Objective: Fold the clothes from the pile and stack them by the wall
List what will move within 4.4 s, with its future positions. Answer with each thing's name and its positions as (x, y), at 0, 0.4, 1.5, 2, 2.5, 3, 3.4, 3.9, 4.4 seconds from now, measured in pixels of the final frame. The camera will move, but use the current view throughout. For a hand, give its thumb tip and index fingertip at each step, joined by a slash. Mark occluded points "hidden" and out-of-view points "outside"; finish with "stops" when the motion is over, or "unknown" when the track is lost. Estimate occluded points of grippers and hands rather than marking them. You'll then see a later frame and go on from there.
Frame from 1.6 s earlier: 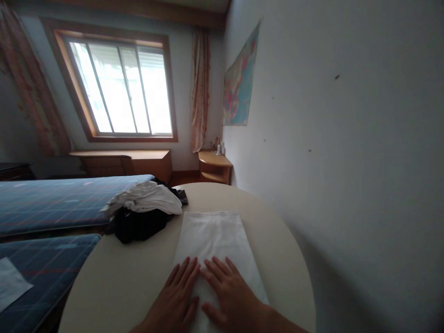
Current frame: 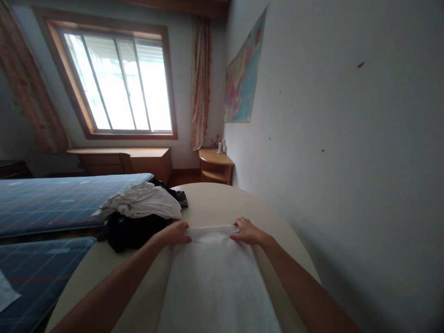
white T-shirt: (215, 282) (214, 269) (216, 303) (216, 314) (214, 301) (216, 301) (242, 248) (254, 211) (258, 206)
left hand: (188, 240)/(189, 233) (192, 217)/(193, 214) (158, 326)/(177, 317) (202, 271)/(206, 265) (206, 279)/(205, 254) (185, 258)/(190, 247) (188, 264)/(188, 248) (191, 271)/(190, 252) (190, 275)/(190, 254)
right hand: (232, 237)/(233, 228) (237, 219)/(235, 213) (271, 323)/(252, 314) (224, 270)/(223, 263) (217, 292)/(221, 257) outside/(183, 324) (219, 257)/(216, 243) (234, 209)/(236, 202) (239, 201)/(243, 197)

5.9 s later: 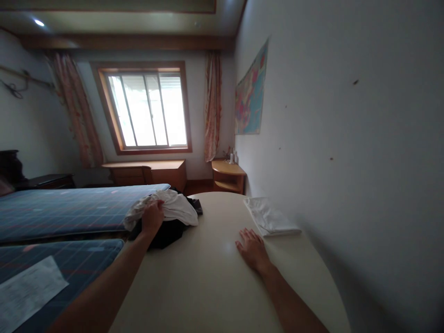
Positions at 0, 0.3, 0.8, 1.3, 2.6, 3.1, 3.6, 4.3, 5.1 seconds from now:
white T-shirt: (163, 207) (159, 212) (202, 266) (218, 258) (223, 254) (219, 241) (228, 242) (229, 257) (234, 290)
left hand: (161, 204)/(164, 203) (196, 209)/(200, 208) (217, 260)/(217, 242) (208, 241)/(210, 246) (204, 244)/(203, 232) (211, 242)/(211, 242) (206, 248)/(210, 249) (215, 261)/(213, 234) (206, 255)/(201, 235)

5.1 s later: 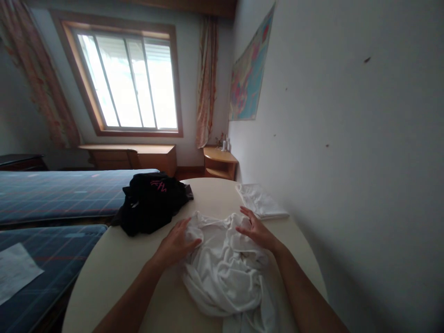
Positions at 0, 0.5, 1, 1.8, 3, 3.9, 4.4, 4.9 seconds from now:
white T-shirt: (223, 270) (215, 253) (216, 251) (206, 244) (207, 232) (208, 229) (209, 226) (209, 220)
left hand: (197, 238)/(192, 220) (176, 218)/(175, 207) (206, 258)/(209, 247) (188, 229)/(191, 227) (156, 207)/(153, 203) (167, 213)/(162, 204) (198, 247)/(202, 241) (197, 228)/(196, 221)
right hand: (238, 228)/(240, 209) (238, 220)/(239, 205) (249, 213)/(247, 209) (246, 225)/(240, 225) (253, 207)/(252, 208) (241, 216)/(240, 214) (234, 255)/(227, 230) (249, 207)/(250, 206)

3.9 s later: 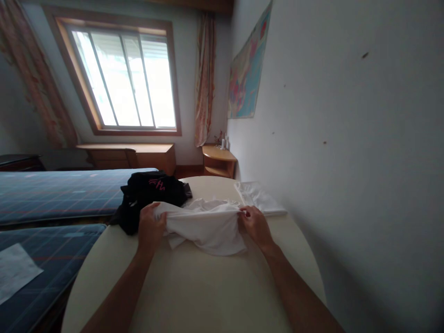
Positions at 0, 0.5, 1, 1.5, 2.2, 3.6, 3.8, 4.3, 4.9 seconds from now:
white T-shirt: (207, 227) (207, 224) (207, 218) (209, 218) (210, 221) stops
left hand: (165, 211)/(161, 203) (197, 244)/(200, 238) (195, 225)/(194, 219) (192, 222)/(193, 219) (201, 228)/(201, 223) (200, 224)/(196, 227) (202, 230)/(200, 224) (204, 240)/(214, 227) (217, 248)/(219, 237)
right hand: (240, 213)/(238, 212) (232, 252)/(225, 228) (247, 204)/(248, 203) (234, 220)/(233, 204) (218, 227)/(215, 227) (212, 232)/(210, 229) (217, 225)/(215, 224) (224, 217)/(223, 217) (223, 222)/(223, 220)

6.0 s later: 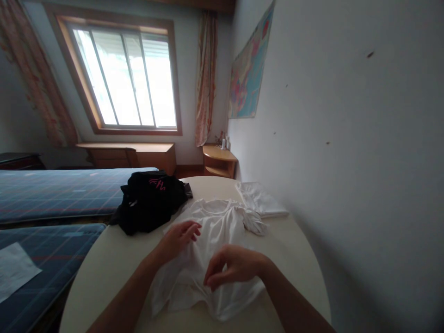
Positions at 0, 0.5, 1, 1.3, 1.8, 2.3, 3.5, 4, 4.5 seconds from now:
white T-shirt: (208, 252) (212, 246) (210, 258) (208, 259) (211, 261) (210, 261) (201, 266) stops
left hand: (197, 226)/(200, 229) (200, 248)/(205, 234) (204, 274)/(208, 271) (214, 288)/(216, 283) (197, 318)/(216, 256) (209, 234)/(204, 225) (183, 236)/(176, 232) (211, 237)/(207, 223) (198, 232)/(197, 222)
right hand: (209, 282)/(204, 284) (238, 240)/(231, 232) (227, 253)/(231, 262) (232, 227)/(229, 221) (232, 267)/(224, 234) (222, 229)/(221, 222) (236, 234)/(237, 225) (258, 222)/(258, 214) (241, 227)/(242, 226)

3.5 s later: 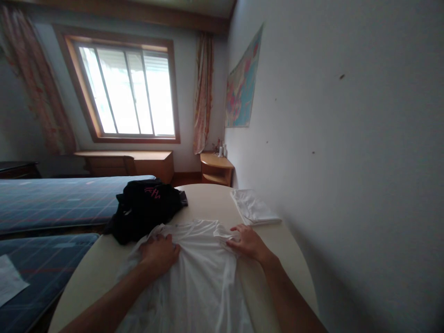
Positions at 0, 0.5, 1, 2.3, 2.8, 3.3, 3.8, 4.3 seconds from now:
left hand: (176, 244)/(169, 240) (204, 246)/(200, 231) (191, 240)/(190, 230) (204, 247)/(205, 233) (218, 242)/(217, 230) (190, 243)/(189, 233) (208, 239)/(206, 228) (201, 237)/(200, 226)
right hand: (228, 242)/(230, 232) (250, 229)/(250, 221) (233, 234)/(235, 233) (241, 227)/(235, 221) (224, 235)/(228, 228) (210, 248)/(218, 231) (239, 232)/(239, 229) (251, 232)/(252, 233)

